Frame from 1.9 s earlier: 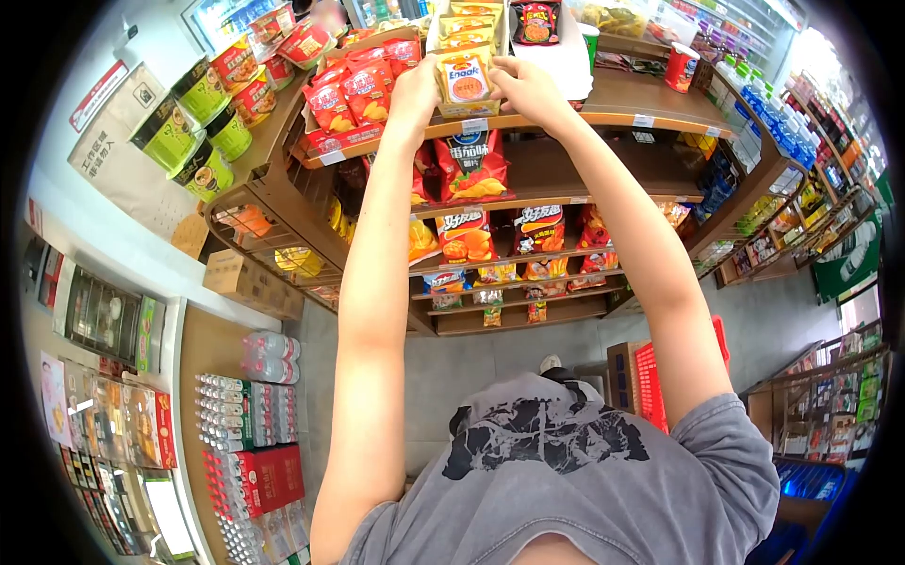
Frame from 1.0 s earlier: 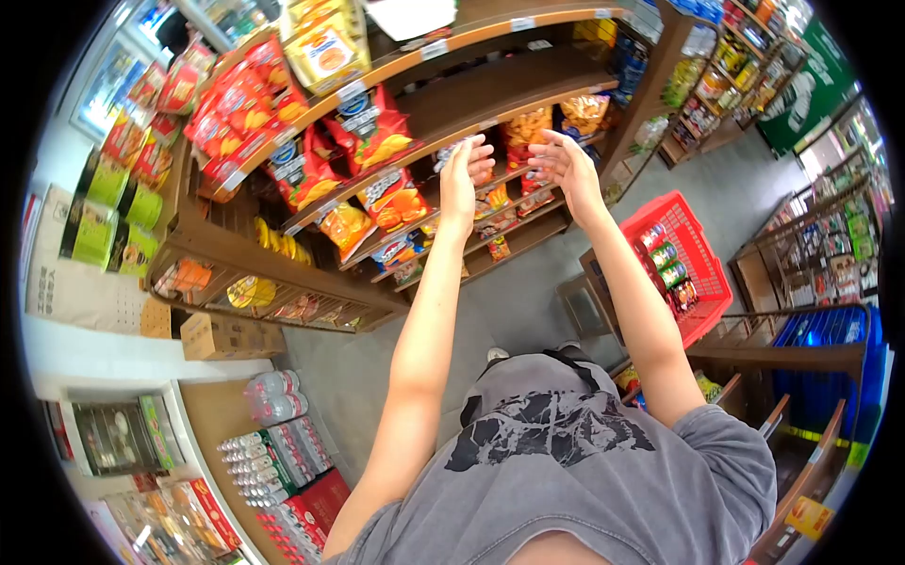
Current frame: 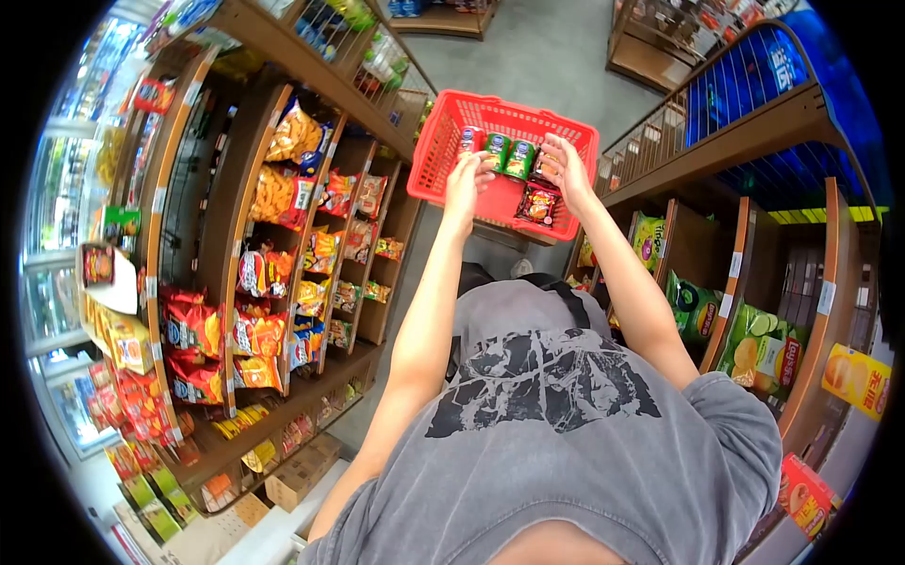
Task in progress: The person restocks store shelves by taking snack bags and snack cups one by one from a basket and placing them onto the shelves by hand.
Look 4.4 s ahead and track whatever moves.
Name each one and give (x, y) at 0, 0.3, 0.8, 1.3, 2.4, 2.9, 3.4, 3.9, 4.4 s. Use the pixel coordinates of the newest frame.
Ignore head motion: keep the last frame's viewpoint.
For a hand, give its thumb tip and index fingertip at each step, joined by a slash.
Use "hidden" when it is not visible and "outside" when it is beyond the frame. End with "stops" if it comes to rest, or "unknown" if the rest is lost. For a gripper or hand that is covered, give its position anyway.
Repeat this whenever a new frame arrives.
black and red snack bag: (537, 205) (537, 205) (537, 205) (537, 196) (485, 170) (392, 195) (232, 239) (114, 283) (92, 278)
left hand: (473, 158)/(486, 155) (507, 161)/(516, 162) (521, 176)/(525, 184) (527, 177)/(526, 192) (452, 165)/(461, 163) (358, 205)/(366, 190) (209, 277)/(207, 250) (101, 335)/(98, 310) (79, 313)/(84, 297)
right hand: (563, 139)/(547, 135) (582, 159)/(569, 159) (560, 181)/(549, 191) (557, 188)/(547, 196) (509, 167)/(502, 156) (417, 188)/(407, 171) (243, 233)/(232, 212) (111, 283)/(104, 264) (85, 285)/(80, 266)

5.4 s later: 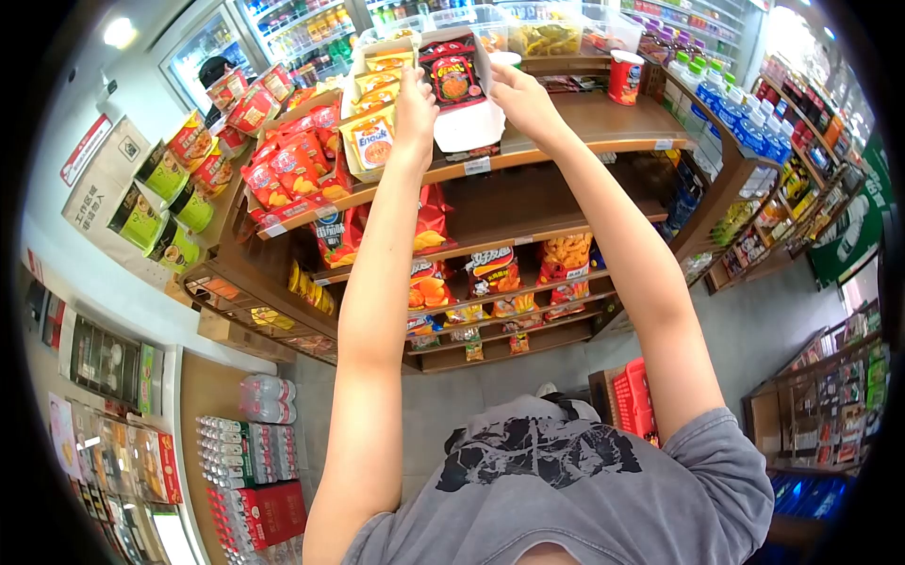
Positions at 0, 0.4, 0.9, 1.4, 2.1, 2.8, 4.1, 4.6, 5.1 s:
black and red snack bag: (648, 449) (648, 449) (648, 449) (648, 449) (648, 449) (648, 449) (677, 436) (674, 424) (657, 386)
left hand: (404, 68)/(420, 73) (423, 131)/(465, 124) (549, 242)/(588, 251) (681, 317)/(694, 333) (710, 384)/(705, 403) (705, 407)/(691, 422) (697, 413)/(678, 421) (685, 403)/(670, 414) (650, 367)/(648, 376)
right hand: (493, 86)/(492, 64) (552, 149)/(542, 132) (663, 277)/(636, 261) (739, 388)/(724, 370) (730, 456)/(721, 447) (699, 458)/(692, 455) (694, 450)/(679, 449) (698, 438)/(681, 434) (687, 396)/(670, 392)

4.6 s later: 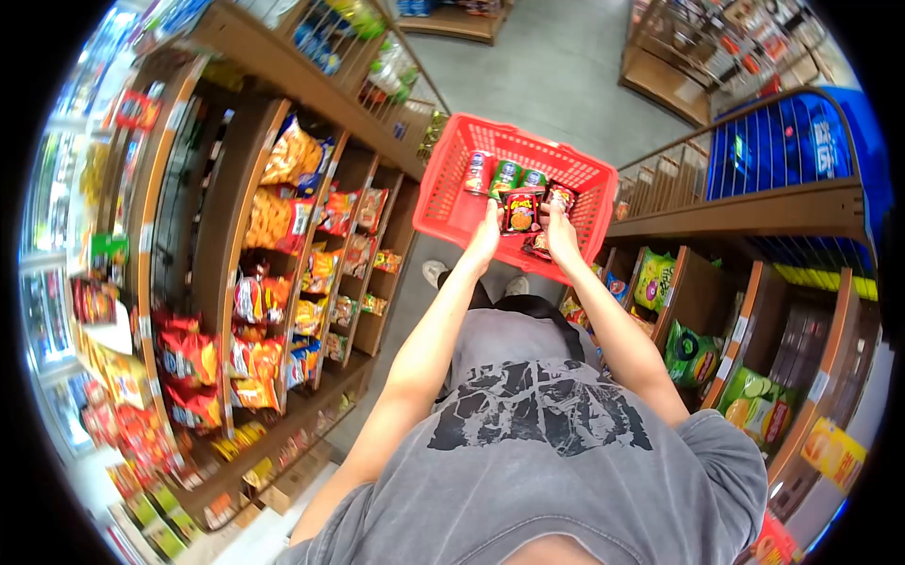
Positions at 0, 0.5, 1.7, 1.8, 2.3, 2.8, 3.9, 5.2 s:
black and red snack bag: (522, 212) (440, 223) (112, 351) (101, 357) (90, 330) (102, 314) stops
left hand: (490, 200)/(502, 213) (391, 236)/(418, 228) (105, 405)/(103, 359) (94, 411)/(94, 364) (76, 392)/(83, 348) (77, 374)/(87, 336) (111, 387)/(109, 337) (433, 160)/(476, 156)
right hand: (557, 202)/(542, 209) (463, 209)/(456, 214) (98, 369)/(97, 336) (86, 372)/(84, 342) (72, 319)/(81, 310) (84, 313)/(96, 305) (119, 307)/(125, 307) (601, 168)/(579, 163)

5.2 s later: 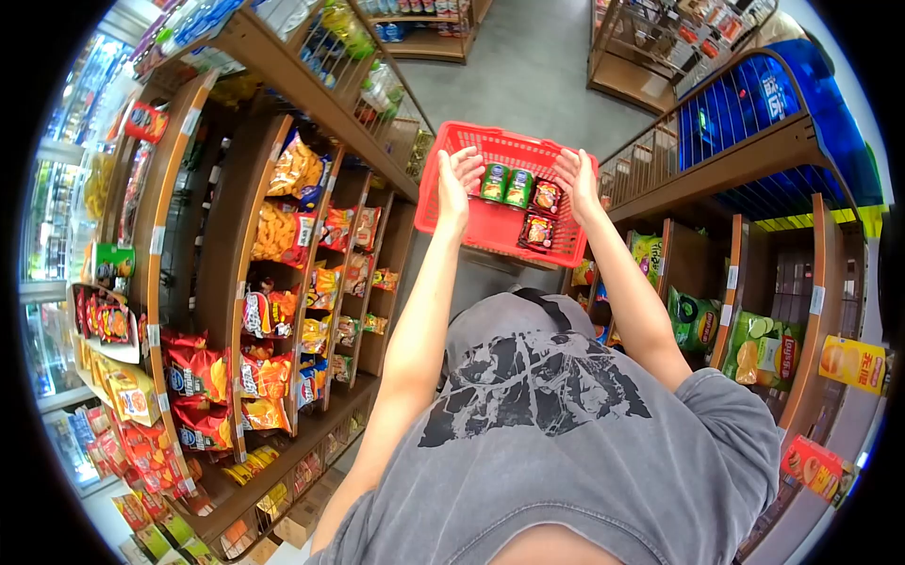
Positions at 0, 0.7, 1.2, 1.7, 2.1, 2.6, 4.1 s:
black and red snack bag: (537, 230) (537, 230) (539, 226) (535, 227) (540, 210) (507, 198) (136, 337)
left hand: (438, 151)/(474, 149) (514, 179)/(529, 195) (522, 192)/(525, 215) (523, 193)/(526, 216) (516, 182)/(525, 199) (470, 182)/(485, 187) (118, 424)/(114, 368)
right hand: (582, 150)/(562, 150) (576, 194)/(561, 207) (562, 217)/(553, 223) (562, 216)/(549, 229) (569, 200)/(558, 210) (536, 185)/(530, 187) (119, 345)/(116, 317)

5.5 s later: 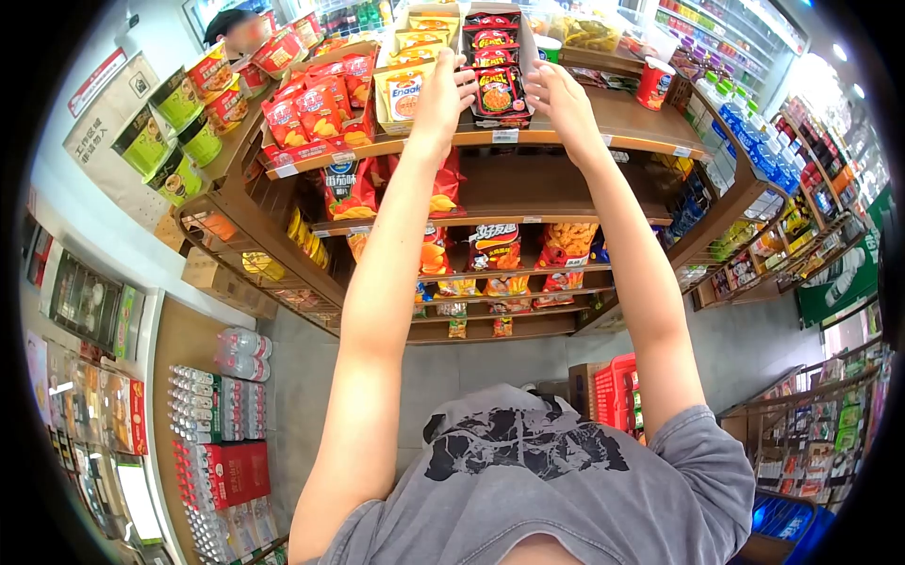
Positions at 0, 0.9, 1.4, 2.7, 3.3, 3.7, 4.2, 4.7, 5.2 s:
black and red snack bag: (623, 446) (623, 446) (623, 446) (621, 445) (627, 445) (653, 441) (650, 405) (621, 325) (612, 196)
left hand: (445, 52)/(462, 64) (542, 303)/(555, 305) (627, 376)/(630, 379) (635, 432)/(625, 432) (642, 437)/(633, 436) (661, 433)/(657, 427) (647, 393)/(645, 390) (609, 311)/(610, 306) (580, 177)/(589, 173)
right hand: (543, 68)/(530, 66) (636, 361)/(622, 348) (688, 449)/(681, 436) (643, 453)/(630, 448) (645, 452)/(629, 447) (661, 456)/(657, 454) (674, 421)/(664, 412) (656, 336)/(642, 324) (666, 214)/(644, 193)

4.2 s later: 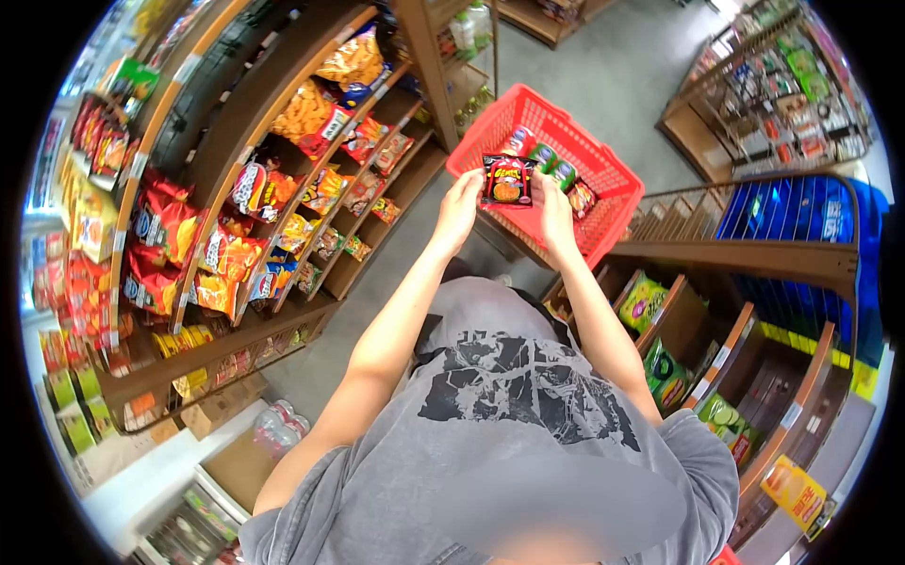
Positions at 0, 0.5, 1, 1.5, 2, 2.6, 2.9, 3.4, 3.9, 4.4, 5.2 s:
black and red snack bag: (508, 181) (366, 152) (175, 121) (67, 186) (99, 157) (108, 153) stops
left hand: (478, 178)/(484, 172) (316, 165)/(334, 150) (125, 172)/(149, 137) (43, 244)/(54, 210) (66, 184)/(80, 173) (79, 182)/(108, 187) (71, 221)/(87, 201) (180, 191)/(202, 174) (413, 161)/(431, 159) (548, 185)/(555, 186) (578, 172)/(575, 181)
right hand: (548, 178)/(533, 175) (401, 126)/(390, 127) (183, 86)/(191, 81) (56, 178)/(65, 160) (72, 150)/(88, 124) (90, 149)/(98, 134) (95, 148)/(99, 124) (247, 148)/(245, 138) (517, 168)/(505, 159) (631, 218)/(620, 208) (608, 201)/(596, 206)

